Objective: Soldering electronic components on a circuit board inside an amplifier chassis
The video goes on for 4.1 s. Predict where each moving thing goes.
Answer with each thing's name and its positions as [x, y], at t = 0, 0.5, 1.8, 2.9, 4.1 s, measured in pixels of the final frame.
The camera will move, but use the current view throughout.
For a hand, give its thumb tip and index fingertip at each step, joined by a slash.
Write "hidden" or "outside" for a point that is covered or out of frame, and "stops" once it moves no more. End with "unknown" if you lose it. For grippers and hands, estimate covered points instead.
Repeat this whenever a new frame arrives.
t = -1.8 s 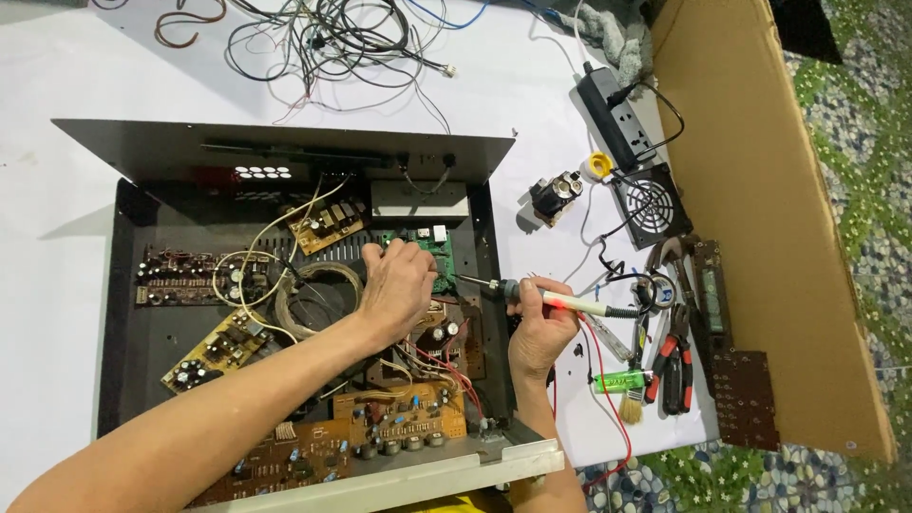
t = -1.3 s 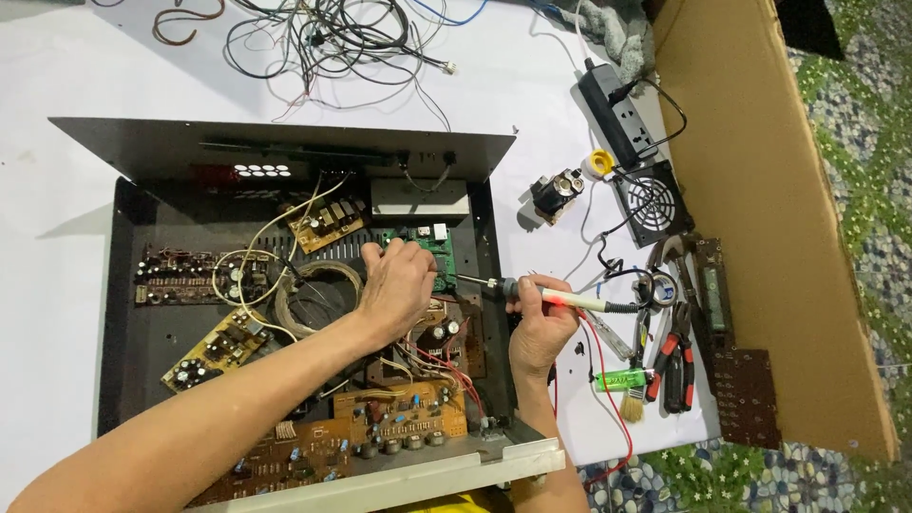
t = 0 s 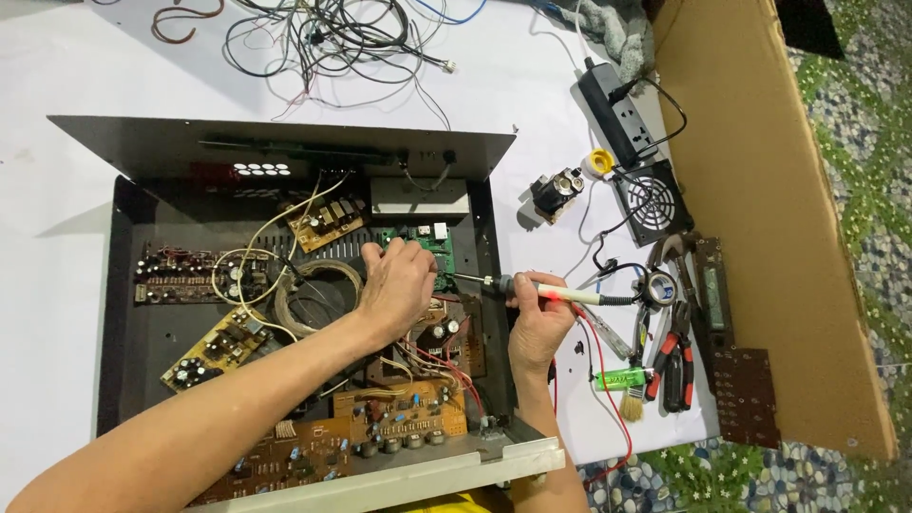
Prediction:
soldering iron with white handle: [534, 289] [536, 290] [536, 289] [541, 290] [555, 293]
left hand: [432, 278]/[430, 276] [432, 278]/[430, 276] [431, 279]/[430, 276] [428, 284]/[424, 276] [385, 312]/[382, 311]
right hand: [519, 275]/[524, 276] [519, 275]/[524, 276] [518, 275]/[524, 277] [524, 275]/[529, 279] [548, 275]/[548, 284]

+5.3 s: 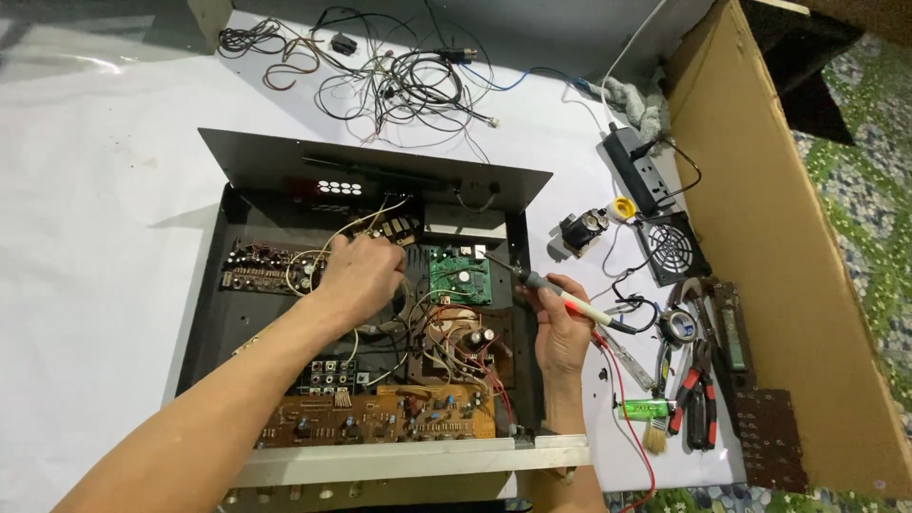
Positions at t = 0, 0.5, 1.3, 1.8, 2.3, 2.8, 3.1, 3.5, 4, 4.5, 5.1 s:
soldering iron with white handle: [559, 295] [557, 274] [564, 282] [561, 283] [535, 282] [536, 283] [544, 282] [543, 283] [544, 283] [546, 281] [553, 287]
left hand: [394, 274]/[394, 278] [426, 269]/[423, 265] [439, 288]/[428, 296] [429, 277]/[422, 279] [430, 276]/[426, 276] [428, 277]/[425, 280] [443, 280]/[435, 283] [444, 290]/[445, 286] [444, 287]/[445, 282] [443, 293]/[446, 292] [438, 282]/[437, 277]
right hand: [540, 289]/[551, 280] [546, 264]/[545, 265] [550, 270]/[546, 271] [550, 270]/[546, 273] [518, 276]/[517, 270] [521, 275]/[519, 272] [530, 273]/[527, 271] [527, 273]/[524, 271] [529, 272]/[525, 271] [533, 271]/[529, 271] [541, 274]/[536, 274]

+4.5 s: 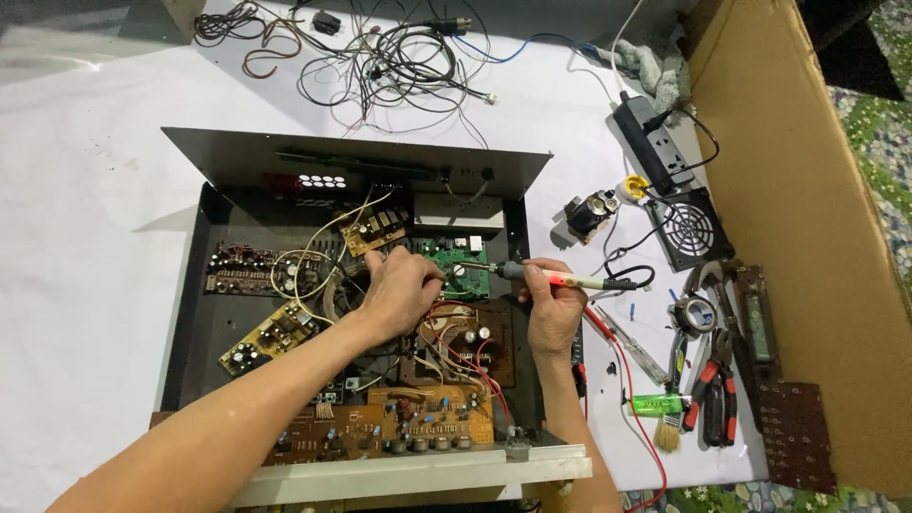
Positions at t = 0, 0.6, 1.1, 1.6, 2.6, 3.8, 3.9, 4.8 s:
soldering iron with white handle: [543, 275] [551, 280] [543, 277] [537, 278] [529, 285] [526, 286] [526, 286] [521, 293]
right hand: [528, 264]/[524, 264] [538, 266]/[533, 267] [528, 267]/[526, 267] [521, 267]/[520, 266] [509, 276]/[509, 272] [503, 277]/[503, 273] [504, 276]/[503, 273] [498, 280]/[499, 277]

